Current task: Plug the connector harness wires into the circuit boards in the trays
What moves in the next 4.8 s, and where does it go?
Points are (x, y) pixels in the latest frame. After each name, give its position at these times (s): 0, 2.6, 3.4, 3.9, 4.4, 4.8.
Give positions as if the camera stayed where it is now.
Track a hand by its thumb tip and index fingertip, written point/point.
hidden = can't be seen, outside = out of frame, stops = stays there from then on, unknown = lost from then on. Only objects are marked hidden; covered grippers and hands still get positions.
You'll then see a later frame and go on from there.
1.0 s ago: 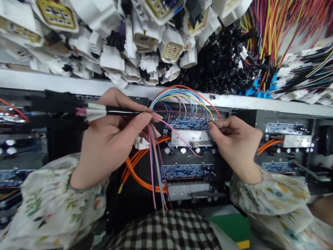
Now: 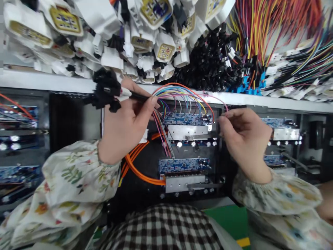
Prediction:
wire harness with black connectors: (140, 97) (140, 104) (143, 104) (143, 103) (142, 103) (138, 103)
left hand: (155, 96)/(154, 108) (159, 102)/(150, 108) (161, 103)/(156, 110) (162, 102)/(158, 110) (158, 100)/(152, 106) (155, 99)/(154, 111)
right hand: (219, 120)/(220, 120) (187, 116)/(188, 117) (180, 114)/(180, 114) (178, 116)/(177, 117) (177, 135)/(178, 133) (192, 119)/(193, 118)

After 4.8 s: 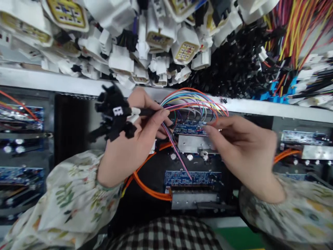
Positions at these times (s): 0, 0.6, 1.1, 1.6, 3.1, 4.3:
wire harness with black connectors: (148, 112) (149, 114) (150, 115) (153, 116) (155, 117) (171, 115)
left hand: (169, 109)/(167, 121) (172, 112)/(169, 121) (173, 113)/(168, 120) (173, 114)/(171, 124) (172, 116)/(169, 116) (164, 121)/(175, 104)
right hand: (209, 132)/(211, 131) (200, 129)/(202, 130) (204, 136)/(205, 136) (189, 136)/(196, 134) (198, 164)/(196, 164) (226, 115)/(226, 113)

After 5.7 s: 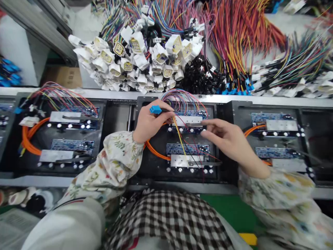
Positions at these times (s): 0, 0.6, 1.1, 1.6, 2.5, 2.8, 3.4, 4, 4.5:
wire harness with blue connector: (169, 112) (155, 101) (157, 101) (154, 100) (155, 105) (155, 105) (151, 107) (154, 113) (160, 121)
left hand: (176, 113)/(174, 113) (162, 102)/(157, 99) (166, 100)/(159, 99) (162, 101)/(155, 98) (160, 105)/(153, 105) (162, 105)/(155, 104) (156, 106)/(152, 107) (154, 114)/(158, 110) (138, 148)/(138, 132)
right hand: (200, 135)/(199, 129) (213, 114)/(213, 116) (211, 116)/(212, 118) (202, 126)/(201, 129) (213, 114)/(214, 114) (212, 115)/(214, 116) (182, 117)/(184, 102) (221, 120)/(223, 124) (208, 172)/(204, 173)

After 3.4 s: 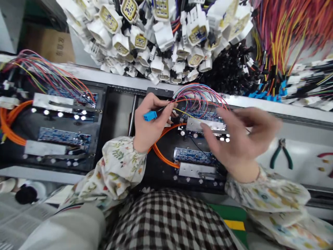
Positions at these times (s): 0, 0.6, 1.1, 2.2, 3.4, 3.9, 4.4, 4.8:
wire harness with blue connector: (166, 107) (168, 115) (174, 125) hidden hidden hidden hidden hidden
black tray with two circuit boards: (47, 124) (47, 124) (47, 124) (79, 126) (296, 181) (297, 159) stops
black tray with two circuit boards: hidden hidden hidden outside (173, 145) (177, 144) stops
wire harness with one white and yellow connector: hidden hidden hidden hidden hidden hidden (173, 116) (168, 195)
left hand: (174, 107)/(168, 109) (168, 117)/(174, 112) (143, 156)/(145, 135) outside (117, 156)/(111, 139) outside (182, 129)/(194, 111) outside/(191, 202)
right hand: (204, 125)/(213, 107) (251, 135)/(250, 137) (226, 195)/(218, 192) (159, 169)/(164, 161) (228, 195)/(232, 187) unknown

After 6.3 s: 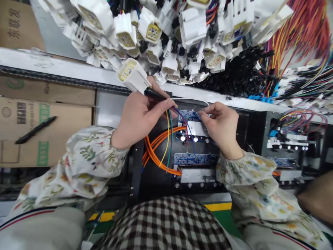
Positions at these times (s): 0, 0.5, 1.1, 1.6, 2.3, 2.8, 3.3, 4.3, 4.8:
wire harness with one white and yellow connector: (159, 96) (153, 103) (150, 106) (149, 104) (154, 106) (152, 101) (158, 105) (162, 104) (161, 104)
left hand: (178, 100)/(174, 108) (171, 103)/(166, 111) (170, 104)/(168, 116) (173, 100)/(165, 112) (173, 103)/(169, 116) (175, 99)/(170, 115) (178, 100)/(174, 111) (175, 103)/(174, 116) unknown
right hand: (202, 113)/(203, 114) (192, 122)/(196, 123) (185, 114)/(186, 115) (186, 122)/(191, 123) (184, 116)/(186, 119) (187, 121)/(191, 121) (186, 118)/(186, 117) (185, 114)/(185, 114) (179, 126)/(181, 125)

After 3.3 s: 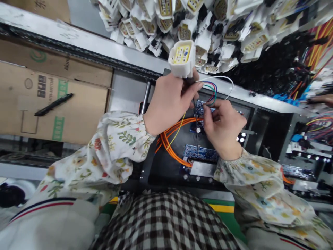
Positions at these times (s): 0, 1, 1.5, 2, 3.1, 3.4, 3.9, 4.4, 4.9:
wire harness with one white and yellow connector: (190, 81) (191, 83) (191, 83) (190, 83) (226, 103) (241, 111) (241, 111) (241, 111) hidden
wire harness with several white connectors: hidden hidden hidden hidden hidden hidden hidden (232, 138) (215, 108)
left hand: (206, 82)/(199, 95) (200, 87)/(196, 102) unknown
right hand: (206, 107)/(205, 107) (205, 103)/(204, 103) (199, 113)/(201, 114) (199, 108)/(199, 109) (242, 105)/(233, 100) unknown

